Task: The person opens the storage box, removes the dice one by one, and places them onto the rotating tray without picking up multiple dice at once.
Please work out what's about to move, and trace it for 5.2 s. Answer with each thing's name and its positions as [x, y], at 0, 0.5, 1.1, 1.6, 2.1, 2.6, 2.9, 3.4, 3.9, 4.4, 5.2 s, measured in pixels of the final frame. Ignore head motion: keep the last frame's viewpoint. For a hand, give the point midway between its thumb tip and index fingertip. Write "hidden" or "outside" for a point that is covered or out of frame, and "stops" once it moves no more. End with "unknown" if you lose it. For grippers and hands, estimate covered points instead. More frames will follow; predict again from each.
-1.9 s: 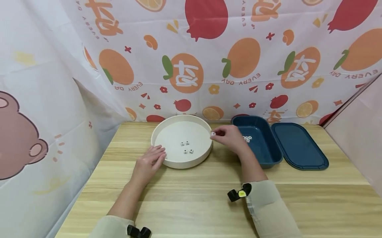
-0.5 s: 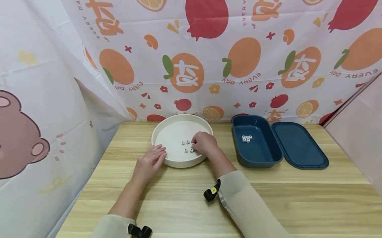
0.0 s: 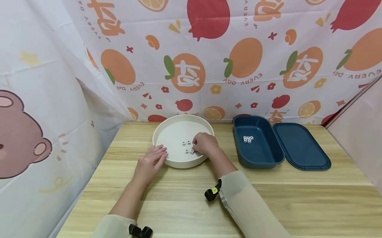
small white die: [249, 141] [249, 141] [249, 141] [249, 141] [250, 142] [250, 145] [251, 146] [251, 143] [251, 138] [245, 131] [199, 136]
right hand: [183, 148] [183, 142] [233, 129] [240, 142] [241, 143] [240, 146] [239, 147] [239, 145] [239, 140] [233, 131] [186, 137]

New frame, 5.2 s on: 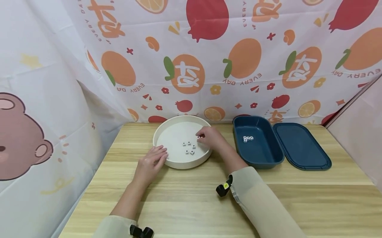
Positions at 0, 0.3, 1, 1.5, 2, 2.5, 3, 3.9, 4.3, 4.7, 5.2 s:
small white die: [245, 141] [245, 141] [245, 141] [245, 141] [245, 141] [245, 141] [247, 143] [247, 147] [247, 146] [245, 137] [214, 135]
right hand: [187, 138] [187, 142] [187, 142] [192, 138] [234, 132] [236, 142] [237, 144] [236, 147] [236, 148] [236, 142] [201, 137]

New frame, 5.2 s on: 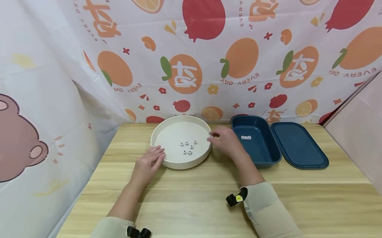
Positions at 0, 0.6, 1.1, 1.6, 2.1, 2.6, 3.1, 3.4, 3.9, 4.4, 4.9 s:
small white die: [211, 136] [196, 148] stops
small white die: [249, 138] [249, 138] [249, 138] [249, 138] [249, 138] [249, 138] [249, 138] [249, 139] [249, 141] [249, 145] [249, 146]
right hand: [199, 137] [185, 151] [186, 153] [185, 153] [186, 144] [230, 129] [239, 140] [238, 141] [239, 142] [239, 146] [239, 147]

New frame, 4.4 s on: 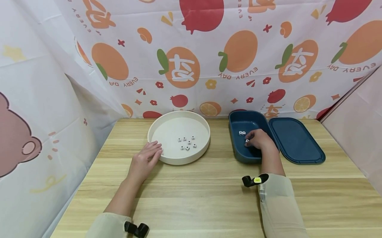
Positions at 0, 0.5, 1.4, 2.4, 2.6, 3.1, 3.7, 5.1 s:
small white die: [247, 141] [247, 141] [227, 128] [174, 145] stops
right hand: [236, 142] [237, 143] [215, 129] [161, 148] [162, 148] [162, 146] [210, 126] [235, 129]

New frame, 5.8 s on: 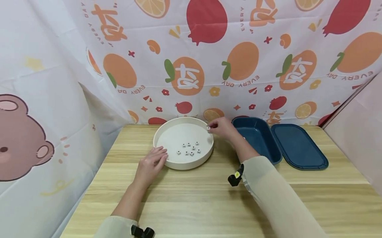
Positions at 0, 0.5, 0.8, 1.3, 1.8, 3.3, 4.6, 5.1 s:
small white die: [208, 128] [192, 133] [192, 138] [191, 140] [191, 141] [191, 141] [191, 141] hidden
small white die: [243, 138] [243, 138] [243, 138] [243, 138] [243, 138] [243, 138] [224, 118] [180, 136]
right hand: [198, 129] [182, 136] [181, 140] [181, 143] [181, 137] [233, 140] [213, 121] [169, 138]

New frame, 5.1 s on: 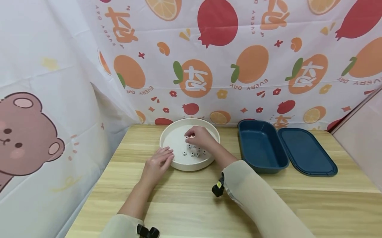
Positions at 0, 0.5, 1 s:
small white die: [187, 138] [183, 145] hidden
right hand: [176, 139] [172, 147] [172, 145]

